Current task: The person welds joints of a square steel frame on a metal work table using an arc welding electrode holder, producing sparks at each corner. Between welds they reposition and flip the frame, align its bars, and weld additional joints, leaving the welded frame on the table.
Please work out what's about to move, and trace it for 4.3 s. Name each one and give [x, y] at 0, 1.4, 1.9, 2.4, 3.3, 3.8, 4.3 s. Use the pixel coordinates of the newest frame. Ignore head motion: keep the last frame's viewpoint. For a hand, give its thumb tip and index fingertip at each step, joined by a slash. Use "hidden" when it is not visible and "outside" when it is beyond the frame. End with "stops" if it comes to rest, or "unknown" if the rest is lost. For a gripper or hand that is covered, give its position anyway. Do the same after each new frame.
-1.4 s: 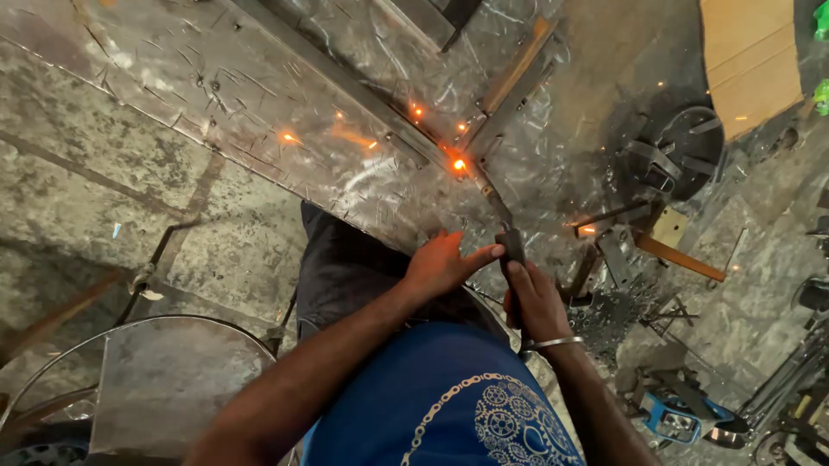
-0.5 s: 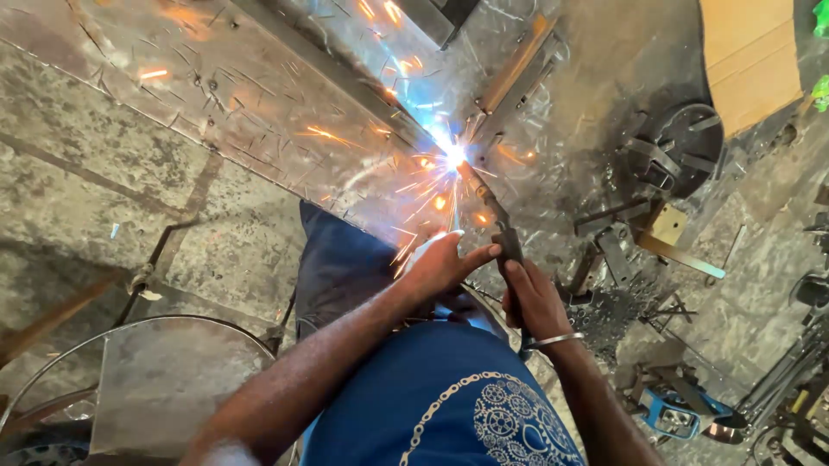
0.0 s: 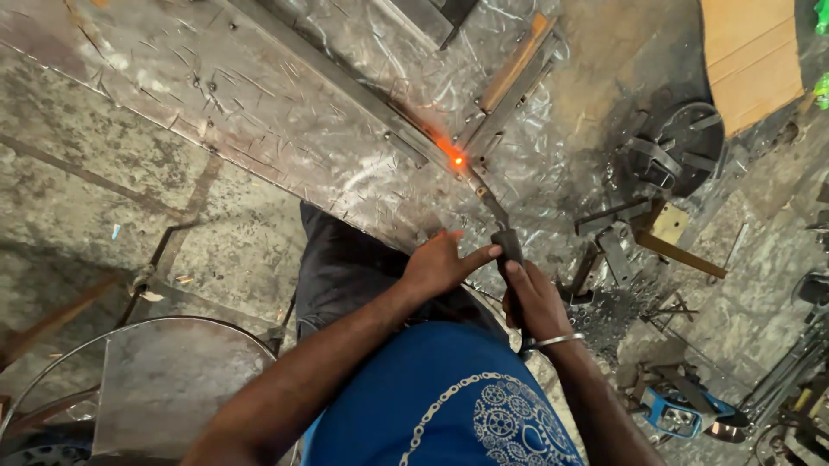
black welding torch: [506, 242] [508, 242] [520, 239] [599, 221] [630, 210] stops
L-shaped square steel tube frame: [317, 63] [317, 63] [317, 63] [317, 63] [317, 63] [330, 83] [328, 85]
left hand: [497, 255]/[455, 240] [497, 254]/[462, 254] [495, 254]/[456, 242] [359, 169]/[353, 165] [296, 94]/[294, 45] [330, 115]/[334, 90] [350, 128]/[353, 109]
right hand: [515, 262]/[505, 281] [514, 263]/[501, 271] [524, 258]/[514, 270] [589, 228]/[593, 238] [552, 202]/[553, 201] [517, 140]/[518, 146] [511, 146]/[511, 151]

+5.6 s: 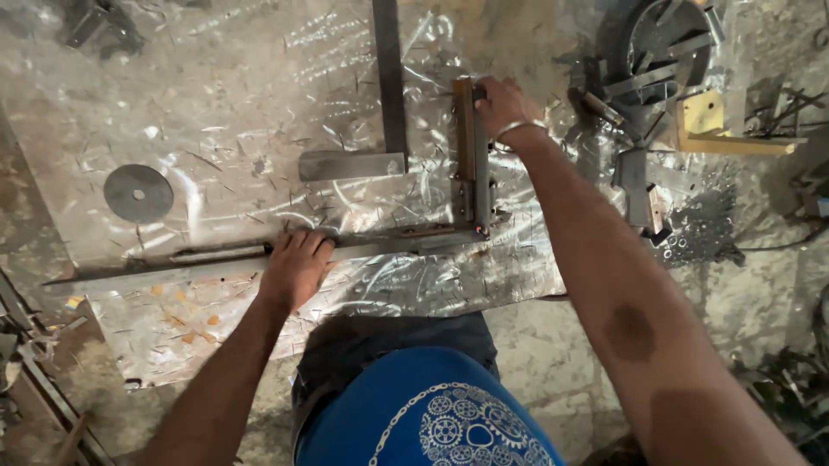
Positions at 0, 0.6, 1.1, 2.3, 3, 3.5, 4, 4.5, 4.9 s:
L-shaped square steel tube frame: [295, 258] [291, 255] [295, 256] [336, 289] [326, 288] [34, 366] [116, 433] [356, 341] [226, 372]
left hand: [333, 266]/[329, 248] [327, 263]/[323, 248] [329, 266]/[327, 249] [321, 323]/[308, 299] [352, 313]/[317, 298] outside/[77, 460] [147, 392]/[170, 389] [340, 298]/[343, 304] [272, 371]/[275, 375]
right hand: [481, 100]/[484, 80] [481, 104]/[487, 93] [479, 105]/[485, 96] [558, 174]/[538, 174] [546, 251]/[546, 234] [568, 236]/[561, 203] [403, 361]/[399, 315] [445, 341]/[449, 312] [427, 362]/[429, 318]

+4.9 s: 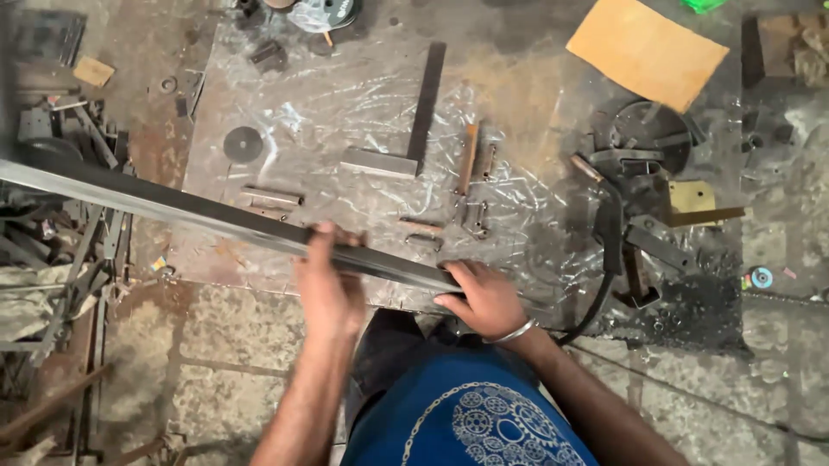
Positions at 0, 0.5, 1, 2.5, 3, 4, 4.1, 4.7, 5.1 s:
L-shaped square steel tube frame: [291, 237] [95, 173] [346, 188] [382, 222] [383, 218] [381, 213] [379, 213] [385, 212] [388, 220]
left hand: [325, 228]/[325, 236] [143, 158]/[131, 171] [380, 206]/[363, 194] [417, 235]/[407, 213] [418, 231]/[414, 209] [414, 226]/[411, 206] [414, 225]/[411, 205] [419, 223]/[419, 199] [416, 229]/[417, 207]
right hand: [437, 300]/[445, 264] [605, 259]/[583, 256] [602, 273]/[581, 262] [525, 325]/[526, 331] [516, 325]/[520, 332] [507, 327]/[518, 327] [507, 329]/[517, 330] [508, 329]/[517, 331] [515, 340]/[528, 349]

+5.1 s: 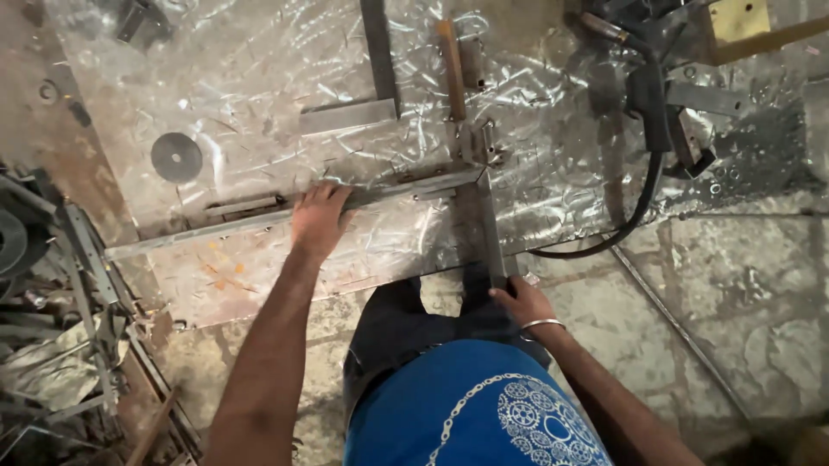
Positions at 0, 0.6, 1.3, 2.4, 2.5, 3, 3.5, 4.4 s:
L-shaped square steel tube frame: [324, 206] [328, 222] [321, 209] [456, 23] [485, 37] outside outside outside
left hand: [355, 210]/[348, 186] [355, 230]/[348, 205] [358, 211]/[348, 187] outside outside [398, 179]/[375, 163] [375, 155]/[365, 136] [371, 154]/[362, 133]
right hand: [493, 291]/[510, 294] [495, 307]/[510, 296] [503, 276]/[514, 272] [478, 81]/[509, 20] [448, 62]/[463, 30] outside outside outside

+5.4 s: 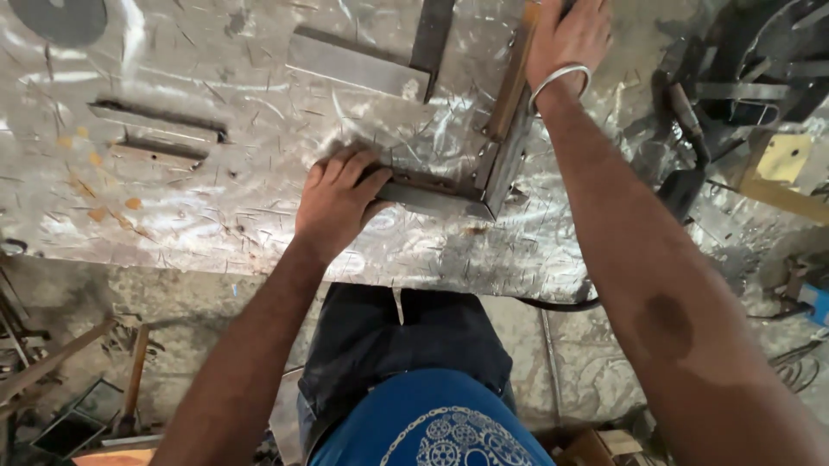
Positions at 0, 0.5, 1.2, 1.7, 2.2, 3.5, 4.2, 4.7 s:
black welding torch: [680, 189] [680, 189] [680, 189] [680, 189] [680, 189] [680, 189] [680, 189] [626, 183]
L-shaped square steel tube frame: [551, 32] [562, 33] [569, 23] [556, 5] [550, 17] [555, 33] [491, 64] [491, 64]
left hand: [390, 201]/[386, 168] [395, 206]/[387, 174] [395, 204]/[384, 176] [390, 203]/[374, 180] [393, 200]/[383, 148] [384, 155]/[365, 108] [456, 278]/[454, 237] [428, 314]/[397, 290]
right hand: outside [382, 160]/[429, 106] [470, 195]/[507, 143] [533, 21]/[592, 5] [514, 49]/[582, 24] [339, 242]/[386, 177] [626, 301]/[695, 283] [598, 225]/[638, 209]

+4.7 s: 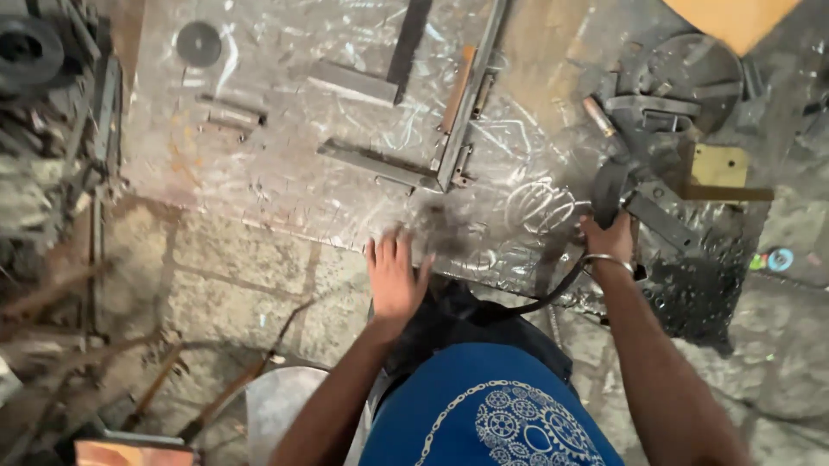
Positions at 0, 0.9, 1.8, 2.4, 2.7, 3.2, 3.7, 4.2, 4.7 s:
black welding torch: [609, 192] [571, 241] [501, 255] [497, 254] [499, 253] [504, 257] [500, 254] [501, 249] [520, 255]
left hand: [432, 257]/[408, 228] [439, 194]/[382, 175] [497, 262]/[471, 249] [494, 260]/[471, 249] [488, 255]/[471, 248] [500, 262]/[472, 248] stops
right hand: [585, 217]/[619, 205] [580, 262]/[562, 292] [503, 275]/[509, 293] [498, 272]/[505, 289] [500, 273]/[506, 289] [505, 274]/[509, 290] [503, 274]/[502, 283] [503, 267]/[505, 281] [525, 274]/[521, 284]

